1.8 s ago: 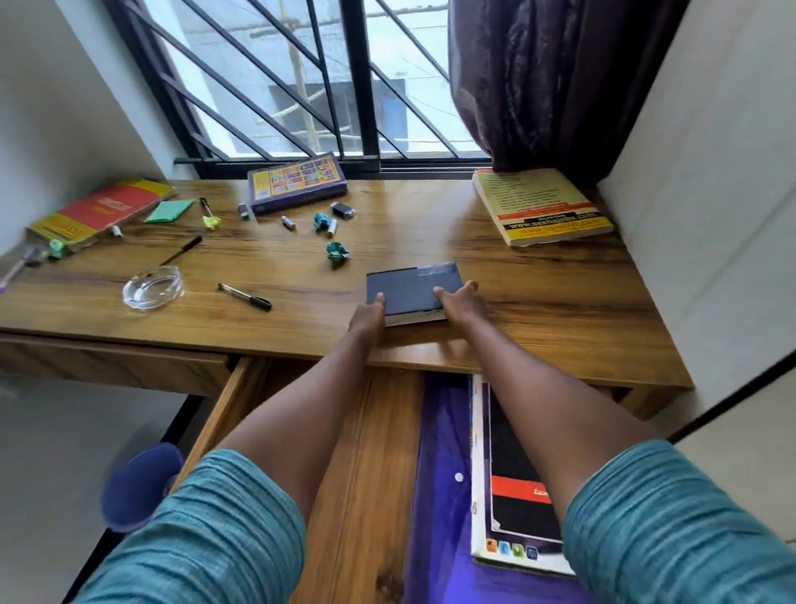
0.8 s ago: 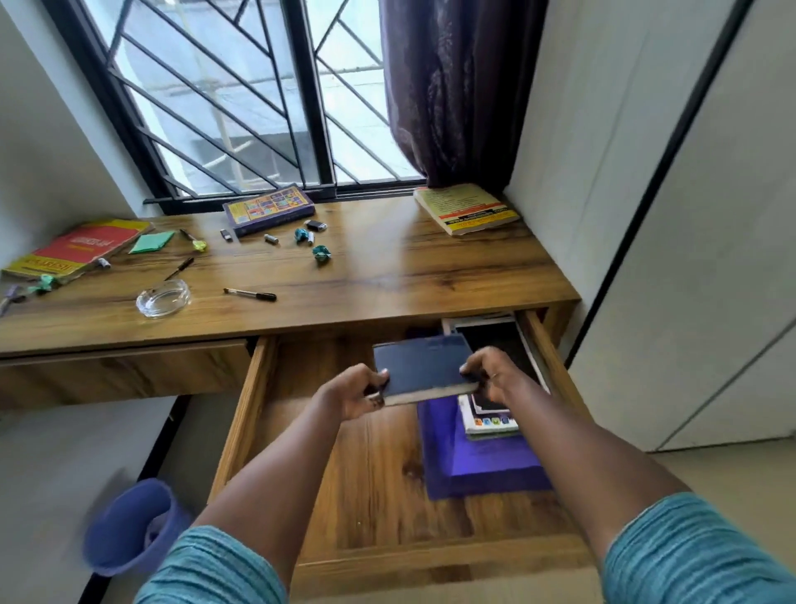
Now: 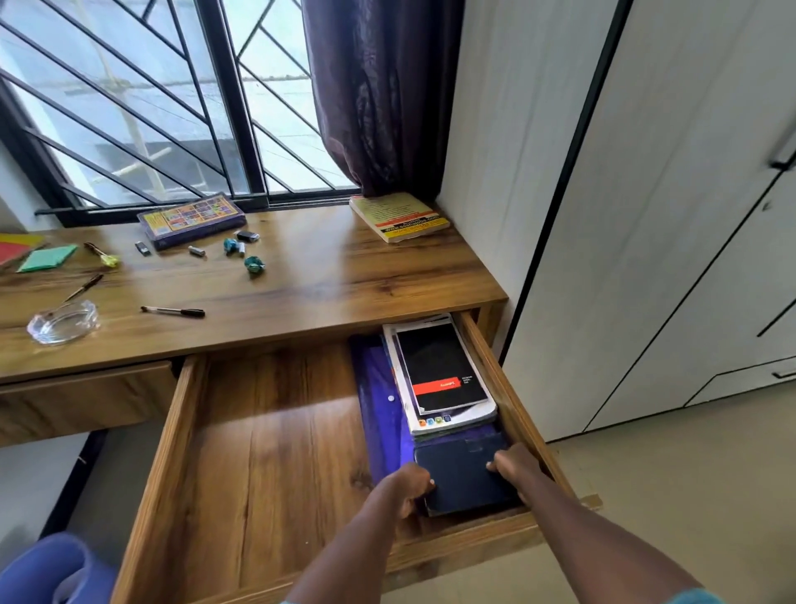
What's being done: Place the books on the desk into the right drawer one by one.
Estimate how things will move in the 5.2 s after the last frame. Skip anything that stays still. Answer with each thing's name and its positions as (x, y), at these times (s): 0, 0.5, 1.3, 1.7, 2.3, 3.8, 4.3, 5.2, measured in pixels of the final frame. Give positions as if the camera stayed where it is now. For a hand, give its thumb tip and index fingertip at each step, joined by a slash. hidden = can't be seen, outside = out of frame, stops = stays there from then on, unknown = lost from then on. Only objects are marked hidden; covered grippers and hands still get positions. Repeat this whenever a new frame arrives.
blue and yellow Core Java book: (398, 215) (398, 215) (398, 215) (398, 215) (402, 209) (369, 238) (362, 322) (302, 435)
right hand: (492, 464)/(504, 462) (470, 439)/(478, 431) (384, 326)/(387, 322) (410, 259)/(415, 256) (422, 219)/(440, 218) (360, 246)/(352, 235) (362, 340)/(369, 327) (348, 431)/(337, 418)

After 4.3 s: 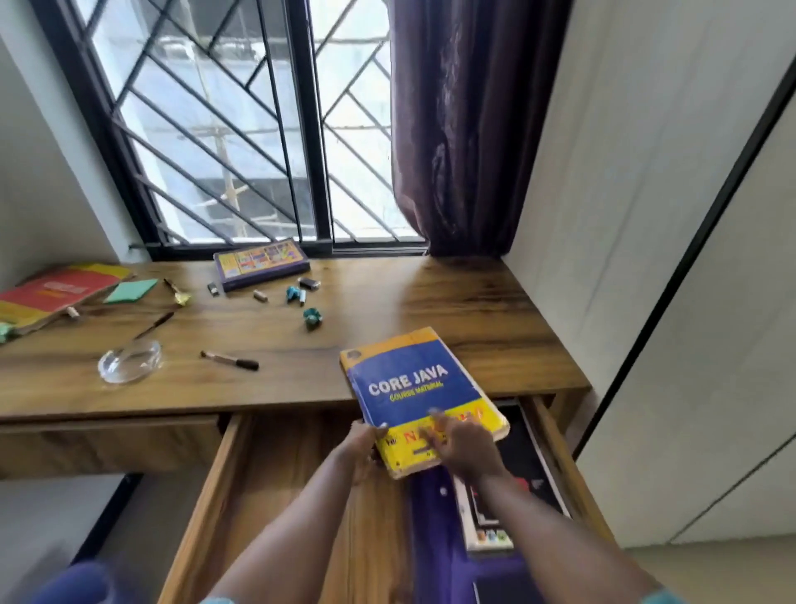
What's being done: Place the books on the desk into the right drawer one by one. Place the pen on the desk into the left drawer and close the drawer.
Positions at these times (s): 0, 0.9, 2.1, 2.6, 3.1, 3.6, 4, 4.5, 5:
blue and yellow Core Java book: (420, 399) (341, 532) (298, 487) (290, 499) stops
left hand: (387, 430)/(387, 430) (285, 585)/(286, 562) (279, 555)/(243, 515) (161, 571)/(133, 525) outside outside outside outside (22, 295)/(14, 297)
right hand: (421, 426)/(429, 407) (395, 536)/(383, 514) (338, 481)/(346, 481) (175, 546)/(200, 505) outside outside outside (8, 305)/(18, 303) (89, 285)/(107, 291)

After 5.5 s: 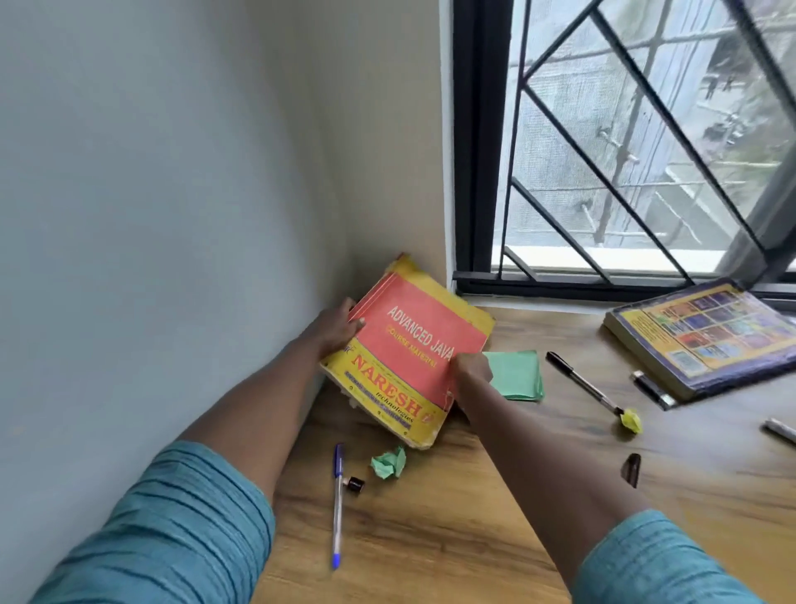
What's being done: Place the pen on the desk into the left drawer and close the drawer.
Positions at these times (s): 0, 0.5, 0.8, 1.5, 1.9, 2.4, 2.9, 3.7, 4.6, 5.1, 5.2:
red and yellow Advanced Java book: (408, 349) (415, 363) (472, 516) outside hidden hidden outside outside outside stops
left hand: (367, 316)/(356, 309) (301, 352)/(301, 330) (331, 489)/(329, 442) outside unknown
right hand: (462, 360)/(460, 363) (482, 444)/(422, 402) outside/(517, 556) unknown

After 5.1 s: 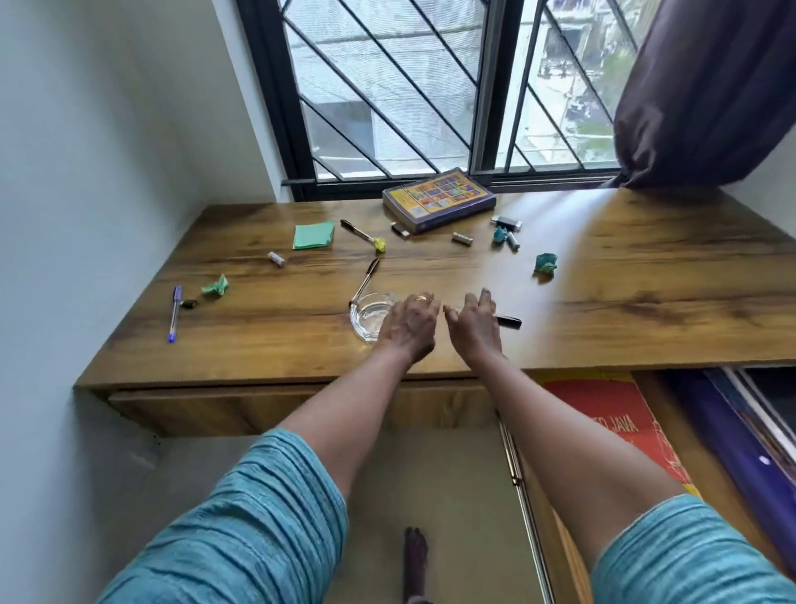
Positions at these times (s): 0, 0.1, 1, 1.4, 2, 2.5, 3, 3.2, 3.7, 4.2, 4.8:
purple Quantitative Aptitude book: (438, 199) (438, 199) (440, 191) (442, 167) (442, 173) (526, 337) (730, 504) (746, 523) (622, 452) (613, 442) (607, 441)
left hand: (426, 316)/(436, 294) (422, 283)/(433, 267) (444, 213)/(447, 196) (437, 159)/(432, 156) (432, 157)/(441, 164) (485, 343)/(498, 338) (693, 533)/(688, 520) (708, 548)/(681, 525) (567, 441)/(555, 446) (564, 434)/(540, 431) (573, 459)/(540, 426)
right hand: (450, 307)/(467, 298) (452, 277)/(465, 272) (464, 191)/(455, 197) (481, 197)/(476, 196) (459, 212)/(444, 211) (559, 359)/(545, 352) (787, 525)/(764, 506) outside/(791, 530) (667, 459)/(655, 448) (641, 441)/(640, 438) (636, 440)/(664, 431)

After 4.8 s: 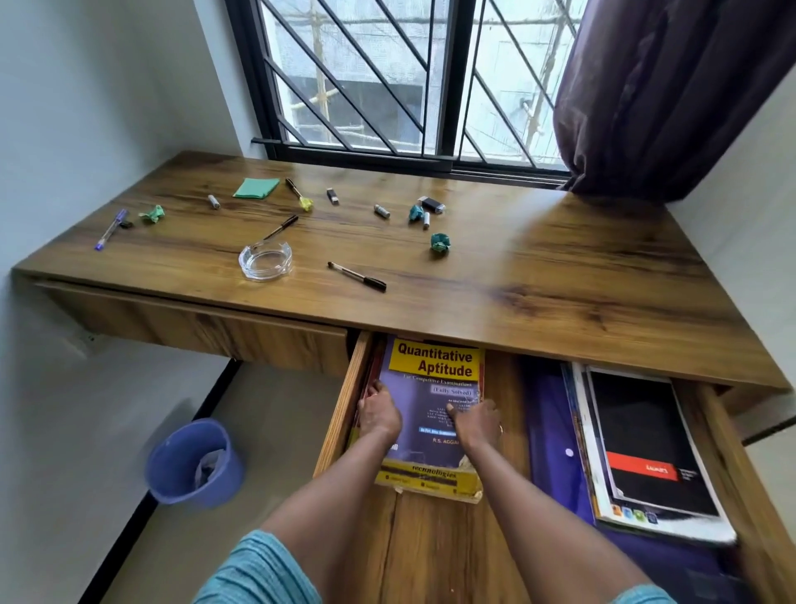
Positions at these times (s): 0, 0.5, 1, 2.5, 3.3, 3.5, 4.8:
clear pen with black cap: (357, 276) (357, 276) (357, 276) (352, 273) (347, 245) (345, 247) (412, 548)
clear pen with black cap: (277, 230) (277, 230) (277, 230) (277, 230) (259, 199) (247, 209) (376, 546)
left hand: (380, 406)/(369, 376) (381, 417)/(368, 386) (354, 439)/(359, 418) (243, 221)/(242, 221) (259, 200)/(255, 202) (248, 205)/(246, 209) (366, 541)/(369, 533)
right hand: (448, 405)/(486, 406) (462, 418)/(477, 404) (391, 437)/(395, 420) (345, 262)/(353, 263) (329, 251)/(343, 249) (334, 262)/(342, 260) (399, 542)/(441, 493)

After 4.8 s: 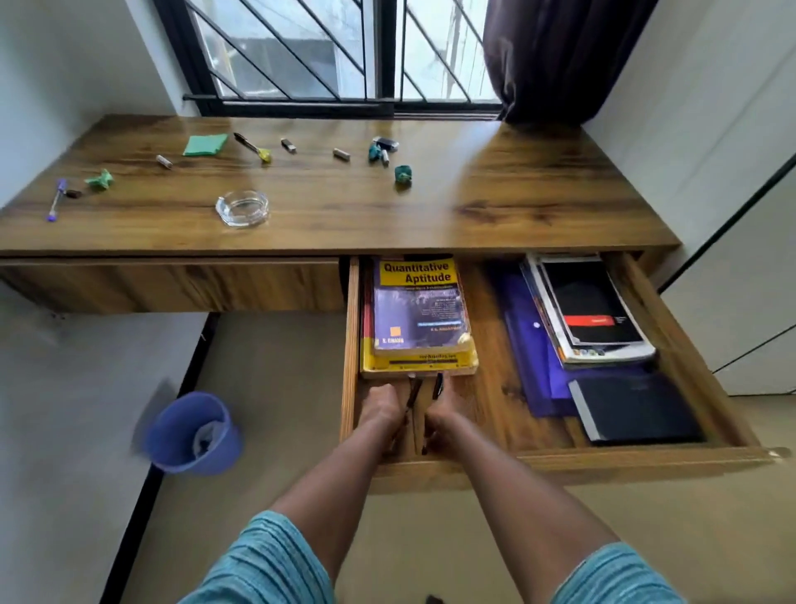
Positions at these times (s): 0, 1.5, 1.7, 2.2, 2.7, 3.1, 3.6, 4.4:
clear pen with black cap: (433, 408) (431, 429) stops
clear pen with black cap: (405, 411) (392, 420) stops
clear pen with black cap: (249, 146) (249, 146) (249, 146) (249, 146) (249, 146) (238, 134) (203, 146) (389, 272)
clear pen with blue cap: (56, 201) (56, 201) (56, 201) (56, 201) (56, 201) (52, 199) (49, 161) (338, 254)
left hand: (396, 410)/(395, 408) (319, 298)/(311, 303) (264, 258)/(261, 263) (144, 199)/(151, 207) (56, 187)/(47, 194) (44, 192)/(39, 198) (41, 169)/(45, 169) (345, 261)/(340, 257)
right hand: (421, 407)/(446, 368) (354, 310)/(359, 305) (302, 277)/(313, 271) (235, 197)/(243, 197) (223, 134)/(228, 138) (228, 135)/(231, 136) (198, 148)/(196, 131) (384, 268)/(394, 226)

